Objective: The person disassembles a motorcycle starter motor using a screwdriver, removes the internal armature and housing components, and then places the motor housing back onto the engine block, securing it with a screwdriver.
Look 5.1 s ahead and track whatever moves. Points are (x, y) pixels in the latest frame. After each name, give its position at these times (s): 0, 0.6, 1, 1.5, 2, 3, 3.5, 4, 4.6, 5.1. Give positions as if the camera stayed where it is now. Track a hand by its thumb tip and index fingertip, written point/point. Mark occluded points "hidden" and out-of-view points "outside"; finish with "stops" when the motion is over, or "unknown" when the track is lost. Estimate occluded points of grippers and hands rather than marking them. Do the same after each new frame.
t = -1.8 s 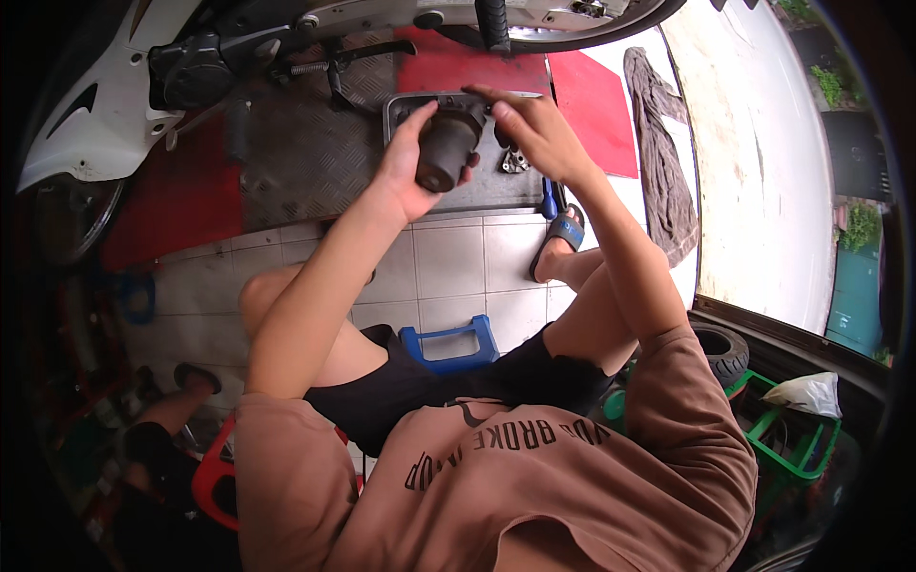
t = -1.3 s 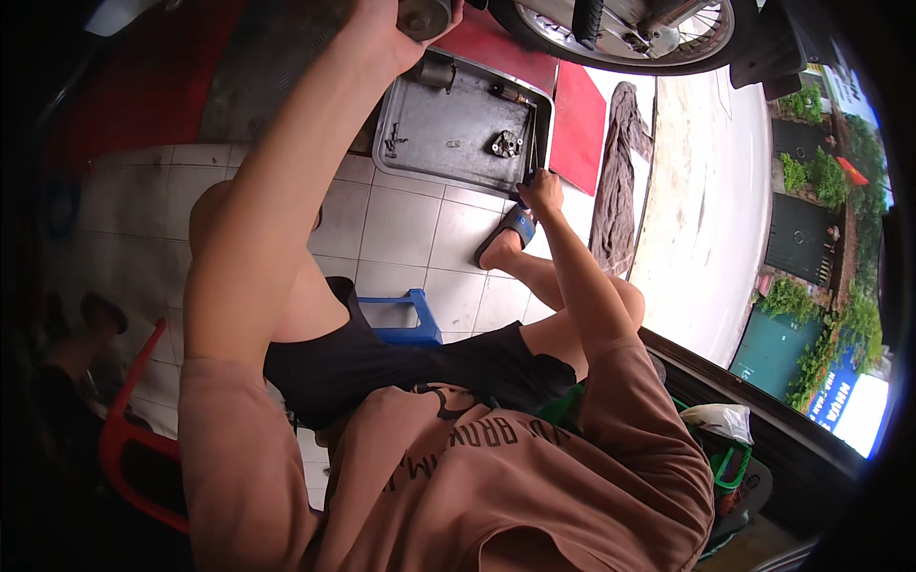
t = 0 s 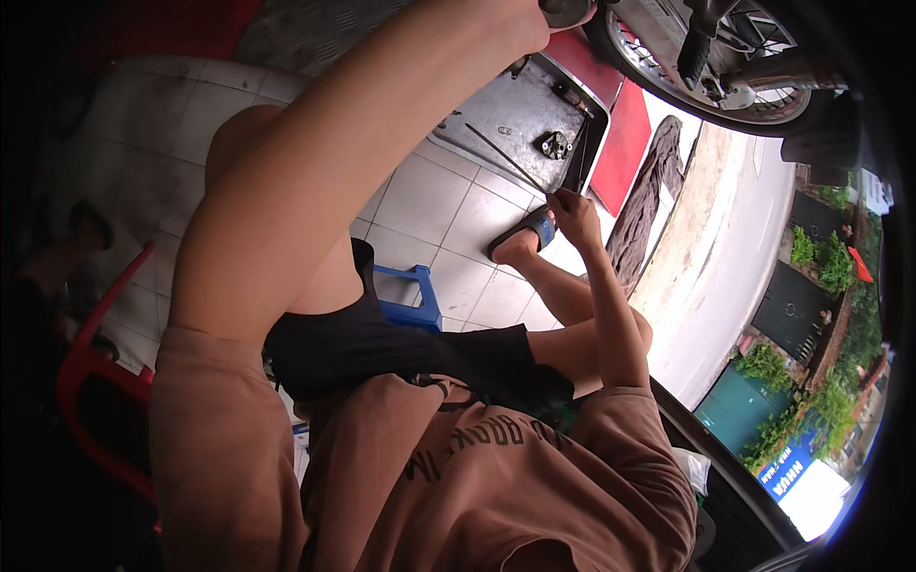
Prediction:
grey cylindrical starter motor: (567, 10) (567, 28) (567, 29) (569, 31) (572, 34) (571, 34) (571, 34) (570, 36) stops
long blue-handled screwdriver: (524, 173) (508, 171) (508, 171) (510, 171) (513, 172) (512, 173) (512, 172) (510, 171) (508, 165) (508, 163)
right hand: (553, 196)/(557, 203) (528, 189)/(533, 193) (528, 189)/(533, 193) (531, 187)/(539, 188) (536, 186)/(548, 183) (535, 188)/(545, 185) (535, 186)/(544, 185) (533, 187)/(542, 186) stops

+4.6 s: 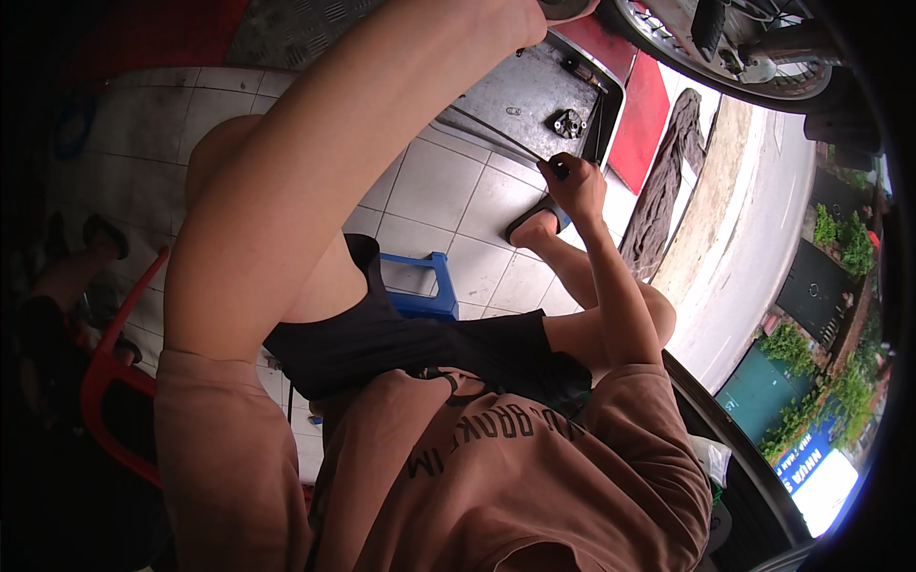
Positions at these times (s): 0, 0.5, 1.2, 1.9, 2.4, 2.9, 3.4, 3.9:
grey cylindrical starter motor: (565, 7) (563, 10) (563, 14) (552, 9) outside outside outside outside
long blue-handled screwdriver: (520, 147) (519, 145) (521, 142) (523, 142) (548, 114) (612, 94) (595, 90) (582, 86)
right hand: (542, 165)/(552, 164) (543, 162)/(552, 162) (542, 161)/(550, 160) (551, 164)/(559, 156) (578, 168)/(590, 160) (615, 189)/(624, 176) (597, 180)/(595, 173) (585, 178)/(587, 178)

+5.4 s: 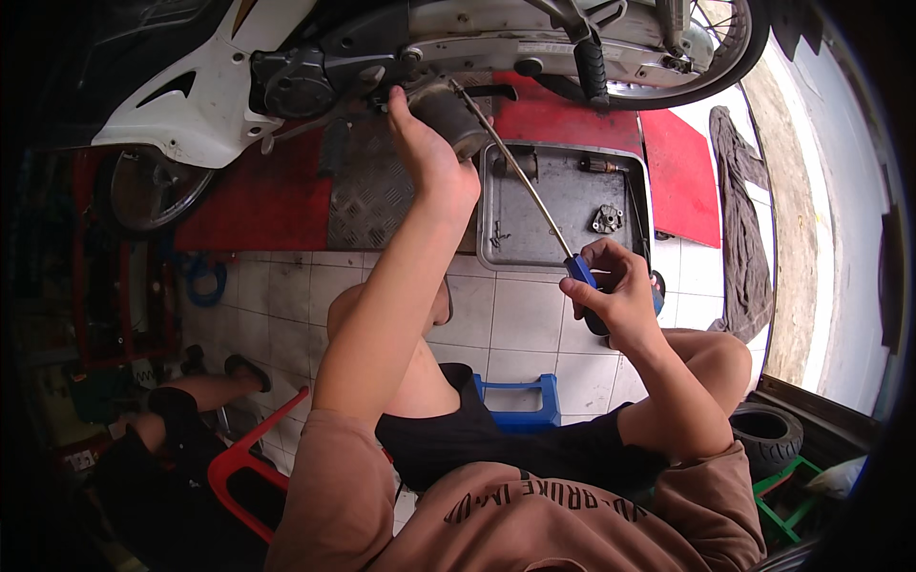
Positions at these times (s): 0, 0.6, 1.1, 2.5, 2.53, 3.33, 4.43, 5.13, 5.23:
left hand: (390, 91)/(436, 83) (391, 90)/(411, 82) (389, 88)/(409, 83) (385, 86)/(403, 81) (386, 84)/(404, 81) (402, 74)/(419, 85) (396, 73)/(415, 76) (368, 76)/(431, 68) (369, 71)/(437, 65)
right hand: (562, 279)/(576, 267) (574, 279)/(584, 265) (582, 267)/(596, 256) (595, 259)/(596, 264) (594, 259)/(594, 266) (585, 272)/(596, 264) (585, 268)/(591, 271) (583, 277)/(591, 270) (587, 274)/(581, 279)

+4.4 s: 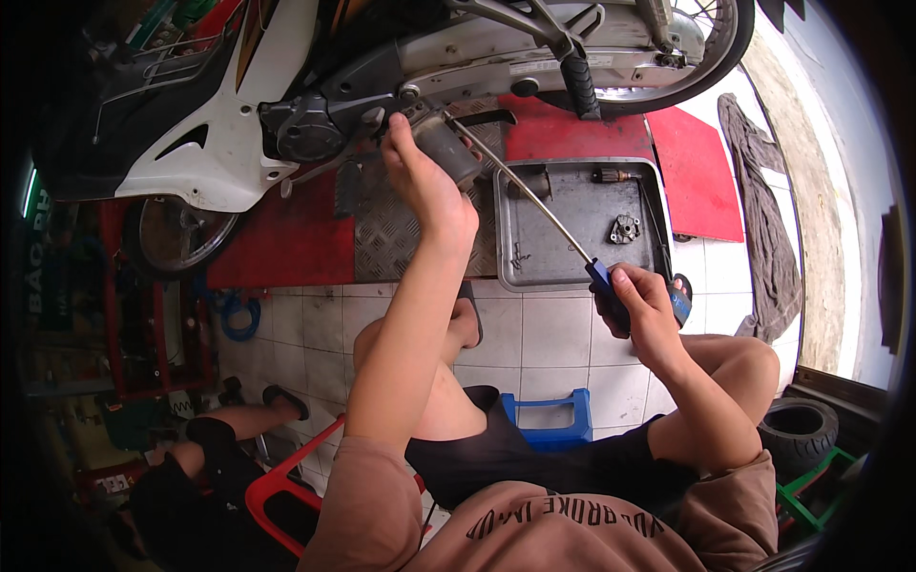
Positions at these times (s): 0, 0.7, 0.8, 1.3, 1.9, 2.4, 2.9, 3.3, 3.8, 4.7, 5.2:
grey cylindrical starter motor: (442, 146) (431, 143) (430, 142) (426, 145) (431, 143) (432, 143) (428, 145) (423, 146) (421, 150) (427, 150) (430, 150)
long blue-handled screwdriver: (548, 214) (540, 211) (536, 216) (524, 221) (530, 214) (533, 212) (531, 212) (530, 212) (528, 213) (531, 207) (533, 205)
left hand: (391, 118)/(411, 115) (365, 123)/(424, 107) (364, 119)/(428, 103) (358, 127)/(420, 104) (365, 125)/(423, 111) (365, 126)/(420, 111) (364, 127)/(413, 113) (366, 125)/(396, 109) (360, 131)/(397, 116) (371, 123)/(409, 108) (371, 125)/(410, 108)
right hand: (595, 286)/(603, 287) (594, 295)/(603, 287) (597, 292)/(593, 296) (587, 287)/(576, 297) (582, 286)/(579, 287) (587, 280)/(583, 289) (582, 286)/(587, 293) (583, 280)/(585, 282) (585, 277)/(584, 286) (582, 288)/(597, 279) (593, 275)/(593, 279)

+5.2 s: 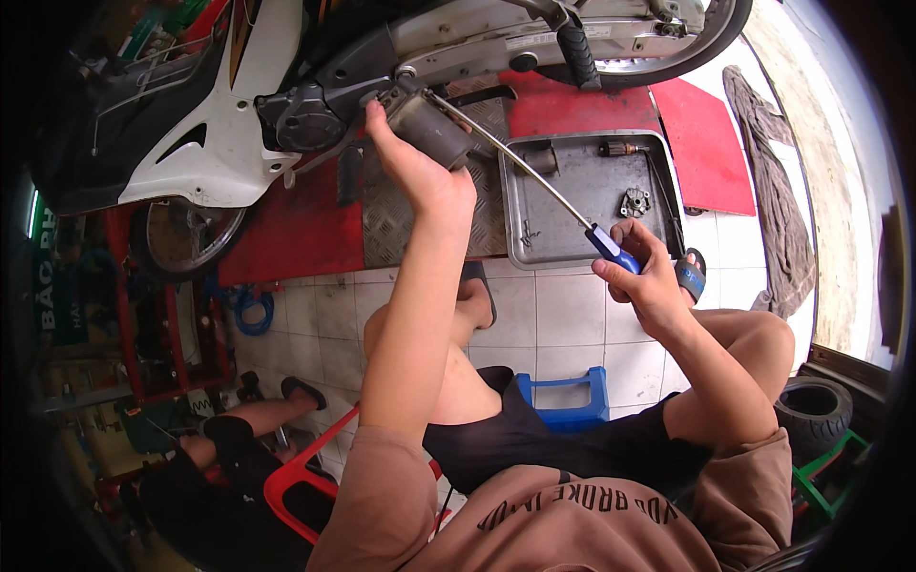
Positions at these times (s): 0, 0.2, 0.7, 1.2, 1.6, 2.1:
grey cylindrical starter motor: (428, 129) (427, 129) (432, 130) (441, 129) stops
long blue-handled screwdriver: (538, 179) (537, 180) (542, 181) (553, 178) stops
left hand: (367, 107)/(406, 88) (368, 106)/(406, 90) (370, 108)/(409, 93) (377, 109)/(415, 98) (382, 112)/(420, 99) (392, 106)/(416, 99)
right hand: (603, 248)/(604, 253) (605, 243)/(605, 250) (600, 248)/(605, 252) (605, 251)/(613, 243) (617, 233)/(620, 237) (606, 253)/(621, 242)

